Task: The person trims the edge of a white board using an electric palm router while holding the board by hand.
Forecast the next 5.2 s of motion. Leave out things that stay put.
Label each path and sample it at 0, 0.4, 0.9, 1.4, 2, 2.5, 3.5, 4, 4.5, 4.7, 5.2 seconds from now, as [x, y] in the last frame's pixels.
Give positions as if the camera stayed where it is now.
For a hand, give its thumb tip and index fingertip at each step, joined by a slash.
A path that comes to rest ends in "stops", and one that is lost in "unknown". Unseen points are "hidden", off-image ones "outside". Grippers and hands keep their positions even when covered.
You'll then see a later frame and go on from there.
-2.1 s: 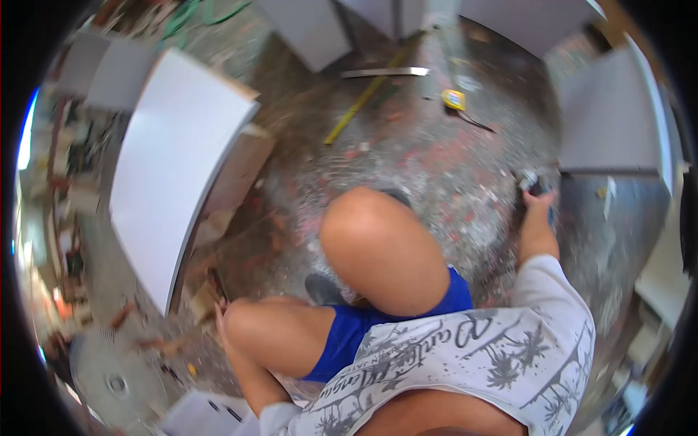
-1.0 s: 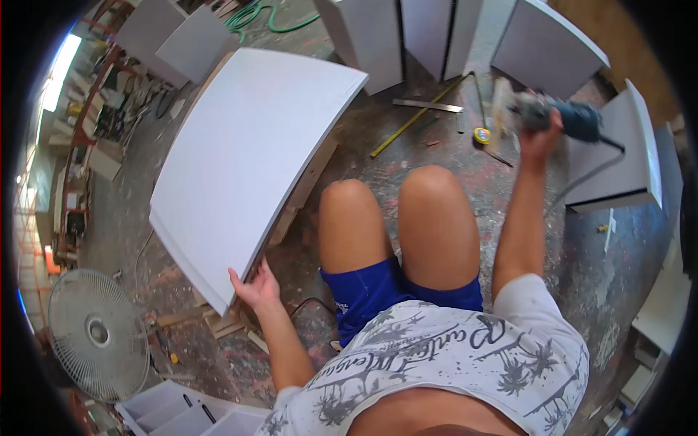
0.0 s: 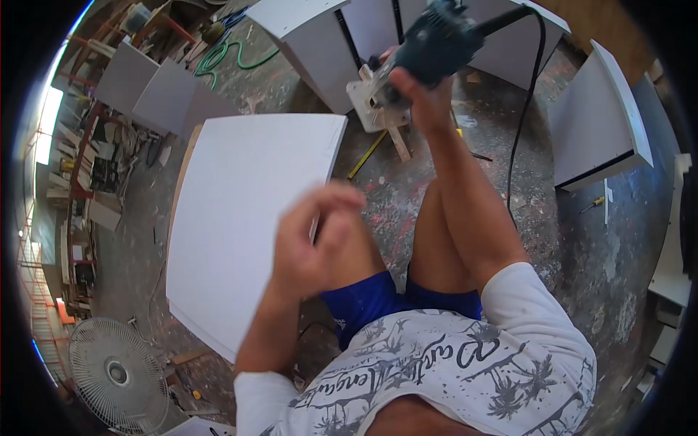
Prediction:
teal electric palm router: [423, 59] [439, 83] [450, 85] [444, 81] [435, 76] [409, 65] [393, 81] [409, 83] [365, 97] [355, 104] [341, 107]
large white board: [240, 213] [240, 213] [240, 213] [240, 213] [240, 213] [240, 213] [279, 197] [282, 194] stops
left hand: [350, 221]/[354, 195] [445, 46]/[457, 27] [463, 40]/[480, 46] [468, 30]/[481, 40] [498, 30]/[468, 15] outside [297, 116]/[297, 113] [306, 111]/[302, 116] stops
right hand: [395, 72]/[399, 48] [411, 114]/[413, 79] [422, 109]/[427, 78] [415, 99]/[421, 66] [408, 88]/[419, 64] [371, 85]/[386, 71] [365, 100]/[391, 71] [382, 98]/[403, 73] [342, 116]/[363, 88] [328, 128]/[357, 90] [317, 132]/[340, 99]

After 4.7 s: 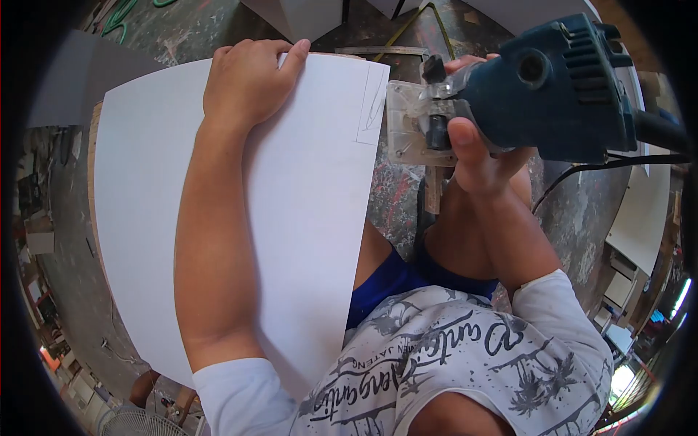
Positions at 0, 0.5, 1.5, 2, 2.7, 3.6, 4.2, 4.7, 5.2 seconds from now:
teal electric palm router: [518, 98] [492, 93] [443, 112] [446, 112] [455, 108] [430, 111] [457, 106] [455, 108] [448, 108]
large white board: [262, 202] [264, 203] [263, 207] [264, 210] [263, 209] [247, 221] [255, 220] stops
left hand: [303, 45]/[286, 54] [301, 48]/[289, 48] [350, 155]/[364, 82] [358, 165]/[360, 83] [360, 164]/[362, 79] [328, 171]/[326, 90] [336, 183]/[337, 93] [339, 177]/[341, 90] [340, 175]/[342, 90]
right hand: [445, 128]/[494, 54] [399, 126]/[456, 57] [400, 170]/[439, 72] [430, 167]/[446, 65] [455, 160]/[455, 59] [424, 156]/[428, 54] [445, 139]/[448, 54] [439, 141]/[446, 51] [443, 152]/[446, 53]

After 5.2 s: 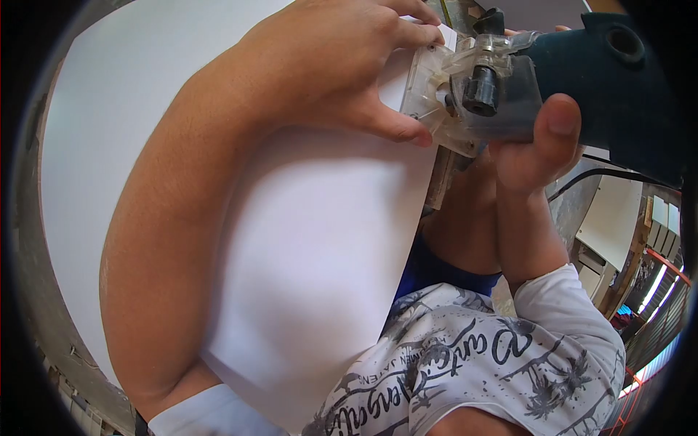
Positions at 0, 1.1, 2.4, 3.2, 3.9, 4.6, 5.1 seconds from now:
teal electric palm router: [569, 83] [570, 83] [579, 82] [624, 186] [616, 203] [503, 171] [499, 170]
large white board: [260, 191] [256, 195] [259, 182] [284, 294] stops
left hand: [422, 131]/[434, 29] [429, 134]/[448, 32] [421, 128]/[445, 12] [657, 217]/[683, 242] [646, 230]/[664, 232] [545, 287]/[564, 212] [512, 282]/[527, 259]
right hand: [581, 124]/[558, 34] [565, 108]/[565, 38] [585, 101]/[576, 41] [629, 182]/[630, 146] [612, 182]/[619, 183] [519, 176]/[505, 166] [514, 176]/[495, 167]

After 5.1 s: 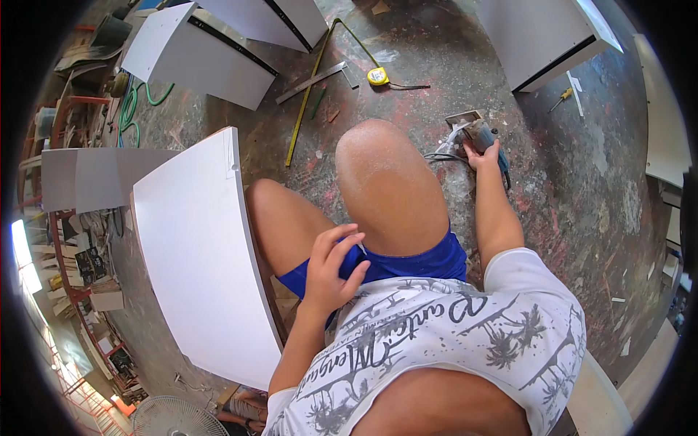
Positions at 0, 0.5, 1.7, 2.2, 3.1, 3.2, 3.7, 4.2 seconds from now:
left hand: [364, 262]/[358, 236] [401, 245]/[409, 230] [397, 273]/[384, 261] [395, 231]/[388, 226] [320, 281]/[307, 276] [315, 279]/[307, 272] [303, 238]/[283, 219] [311, 297]/[299, 284]
right hand: [497, 138]/[476, 138] [489, 142]/[485, 152] [457, 256]/[460, 234] [471, 204]/[472, 199] [397, 238]/[386, 233] [355, 262]/[340, 246] [322, 233]/[318, 201] [337, 236]/[339, 212]

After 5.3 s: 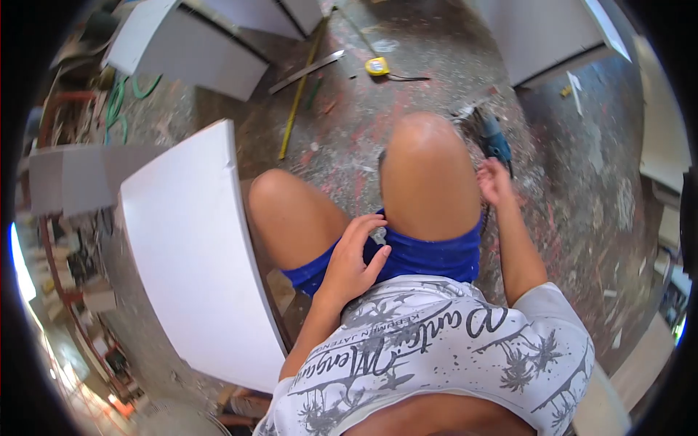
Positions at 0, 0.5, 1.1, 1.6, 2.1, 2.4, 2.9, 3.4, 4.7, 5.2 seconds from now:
teal electric palm router: [491, 135] [487, 113] [497, 78] [580, 60] [557, 9] outside [441, 47] [434, 71] [251, 113] [220, 86]
left hand: [386, 248]/[383, 224] [312, 291]/[312, 285] [178, 185]/[180, 176] [197, 183]/[199, 175] [200, 189]/[195, 176] [193, 184]/[187, 170] [198, 180]/[199, 170] [209, 179]/[208, 170] [160, 100]/[198, 54] [174, 127]/[185, 104]
right hand: [490, 160]/[482, 163] [489, 120]/[477, 116] [508, 76]/[490, 69] [603, 66]/[561, 27] unknown

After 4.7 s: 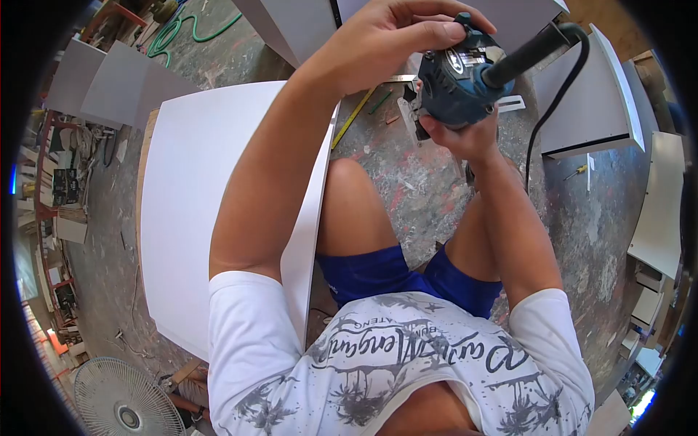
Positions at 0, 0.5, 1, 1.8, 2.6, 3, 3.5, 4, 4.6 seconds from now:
teal electric palm router: [456, 85] [426, 49] [407, 68] [379, 88] [347, 96] [342, 94] [344, 91] [338, 95] [333, 96]
large white board: [216, 202] [216, 202] [250, 201] [273, 205] stops
left hand: [462, 29]/[487, 30] [343, 51]/[346, 41] [305, 88]/[301, 78] [303, 92]/[302, 83] [316, 156]/[320, 91] [320, 149]/[319, 95] [316, 148]/[317, 96] stops
right hand: [418, 122]/[434, 82] [385, 77]/[409, 48] [365, 87]/[388, 62] [337, 110]/[373, 70] [314, 114]/[339, 84] [312, 111]/[333, 90] [313, 108]/[330, 95] [307, 109]/[321, 95] [302, 117]/[322, 92]

